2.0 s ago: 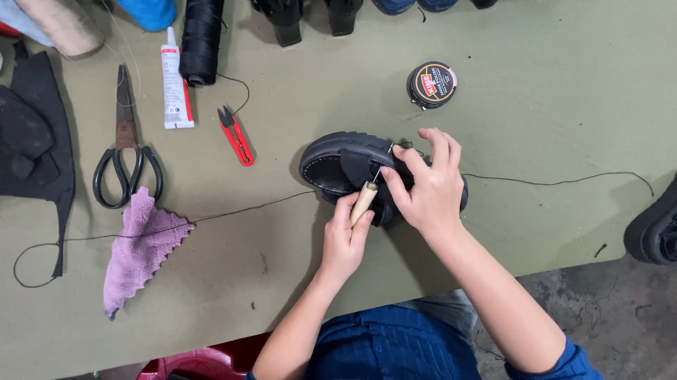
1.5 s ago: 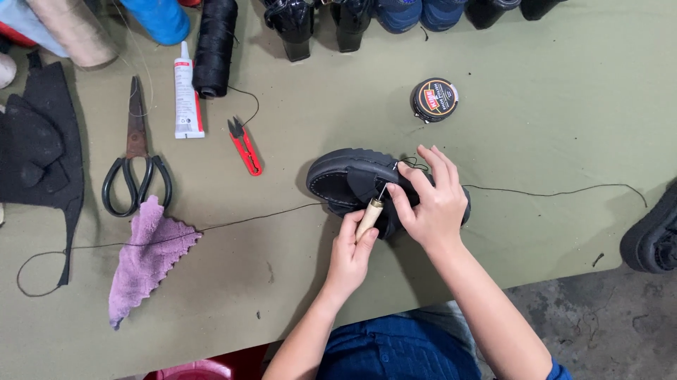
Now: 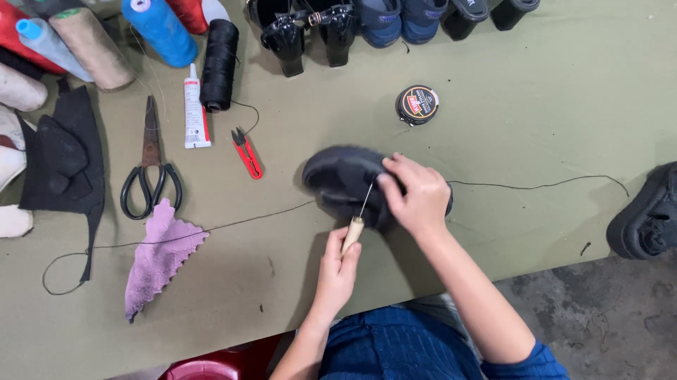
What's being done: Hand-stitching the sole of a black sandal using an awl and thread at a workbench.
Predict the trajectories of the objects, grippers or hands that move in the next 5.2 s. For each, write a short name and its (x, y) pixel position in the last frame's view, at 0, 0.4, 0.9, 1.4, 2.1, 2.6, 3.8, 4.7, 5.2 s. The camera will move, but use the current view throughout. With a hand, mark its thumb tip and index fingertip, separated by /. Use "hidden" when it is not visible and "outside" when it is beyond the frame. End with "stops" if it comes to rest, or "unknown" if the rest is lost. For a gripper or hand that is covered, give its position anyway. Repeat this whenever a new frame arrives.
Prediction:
black sandal: (370, 188) (377, 196) (384, 198) (385, 196) (383, 199) (385, 199) (388, 198) (409, 161) (409, 161)
wooden-handled awl: (355, 228) (348, 227) (354, 217) (359, 206) (356, 212) (359, 214) (350, 225) (181, 285) (49, 317)
long black stitching thread: (465, 184) (465, 184) (465, 184) (465, 184) (454, 175) (451, 176) (454, 176) (342, 246) (470, 152)
left hand: (357, 246)/(354, 234) (352, 245)/(348, 233) (357, 235)/(350, 225) (361, 223)/(353, 210) (360, 229)/(350, 213) (360, 228)/(355, 215) (349, 242)/(344, 225) (176, 313)/(195, 275) (88, 317)/(73, 322)
right hand: (383, 176)/(386, 165) (401, 181)/(400, 176) (408, 189)/(387, 183) (408, 185)/(389, 176) (387, 178)/(377, 175) (386, 180)/(379, 173) (395, 171)/(394, 171) (397, 203)/(381, 196) (443, 218)/(445, 187)

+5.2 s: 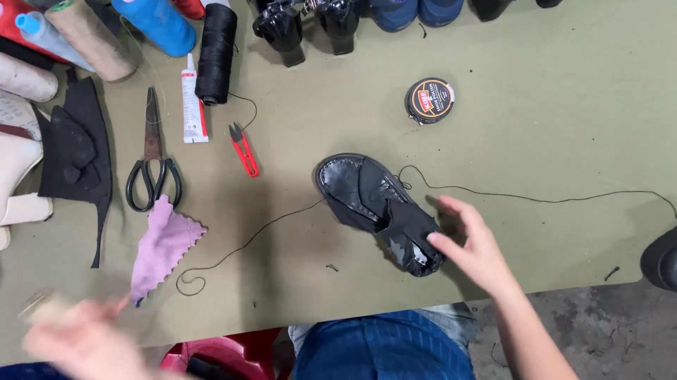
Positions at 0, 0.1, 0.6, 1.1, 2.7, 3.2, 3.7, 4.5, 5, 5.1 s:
black sandal: (379, 211) (380, 213) (370, 218) (354, 243) (340, 250) (342, 250) (329, 256) (326, 241) (320, 240) (319, 239)
wooden-handled awl: (44, 310) (97, 279) (319, 145) (303, 185) (300, 199) (302, 198) (283, 214) (295, 273) (308, 287) (304, 286)
long black stitching thread: (434, 187) (434, 187) (434, 187) (434, 187) hidden hidden (469, 255) (415, 208) stops
left hand: (81, 310)/(67, 314) (192, 257)/(178, 247) (333, 147)/(325, 139) (316, 174)/(319, 180) (306, 187)/(315, 188) (310, 185)/(317, 188) (298, 192)/(309, 195) (300, 277)/(295, 275) (318, 292)/(296, 304) (316, 289)/(291, 303)
right hand: (433, 235)/(440, 198) (421, 247)/(431, 207) (392, 258)/(391, 228) (406, 236)/(409, 200) unknown

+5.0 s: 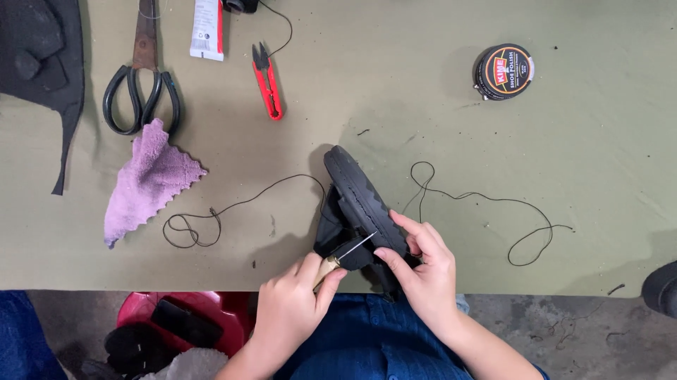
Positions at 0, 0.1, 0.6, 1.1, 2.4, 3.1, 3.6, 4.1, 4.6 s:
wooden-handled awl: (330, 264) (329, 263) (334, 264) (330, 251) (274, 213) (340, 221) (339, 218) (217, 210) (266, 196)
long black stitching thread: (460, 196) (460, 196) (460, 196) (460, 196) (449, 192) (441, 192) stops
left hand: (341, 272)/(314, 280) (343, 270)/(312, 281) (348, 269)/(315, 283) (340, 260)/(316, 259) (311, 215)/(298, 250) (351, 222)/(340, 227) (352, 219)/(341, 226) (248, 203)/(233, 223) (283, 193)/(278, 172)
right hand: (379, 250)/(393, 214) (379, 250)/(393, 215) (380, 250)/(393, 215) (378, 250)/(392, 215) (389, 241)/(397, 251) (382, 253)/(392, 257) (389, 259)/(396, 262) stops

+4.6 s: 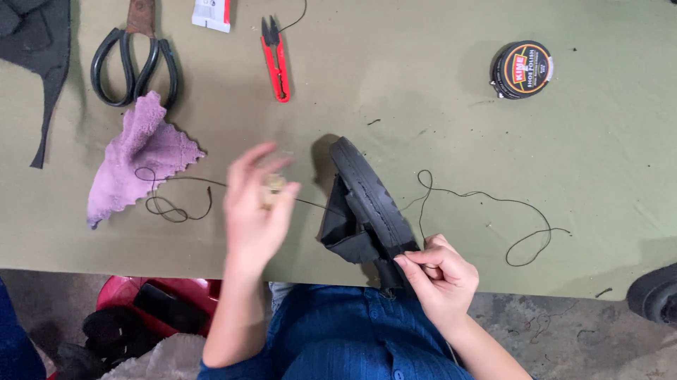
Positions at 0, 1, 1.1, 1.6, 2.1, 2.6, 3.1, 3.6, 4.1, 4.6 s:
black sandal: (368, 213) (385, 233) (386, 233) (387, 234) (386, 232) (384, 232) (390, 231) stops
wooden-handled awl: (274, 187) (326, 169) (326, 170) (326, 169) (331, 170) stops
long black stitching thread: (450, 191) (485, 196) (485, 198) (488, 234) (512, 245) (519, 255) (521, 253) (535, 263) (518, 293) (519, 294)
left hand: (292, 184)/(288, 162) (356, 153)/(367, 159) (355, 152)/(366, 159) (357, 151)/(368, 157) stops
right hand: (401, 259)/(408, 261) (456, 299)/(460, 289) (507, 294)/(517, 285) (627, 270)/(644, 262) (413, 250)/(418, 232) (408, 216)/(406, 232) (416, 229)/(417, 228) (500, 318)/(499, 321) (447, 318)/(433, 322) (454, 328)/(440, 338)

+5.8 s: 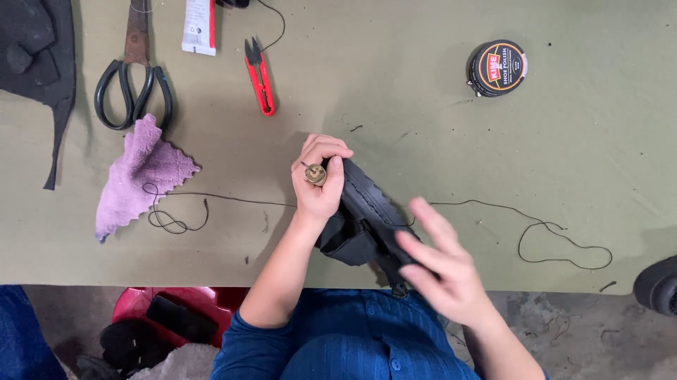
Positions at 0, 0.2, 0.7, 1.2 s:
right hand: (405, 266)/(399, 236) (375, 258)/(371, 204) (361, 244)/(368, 179) (360, 229)/(364, 173)

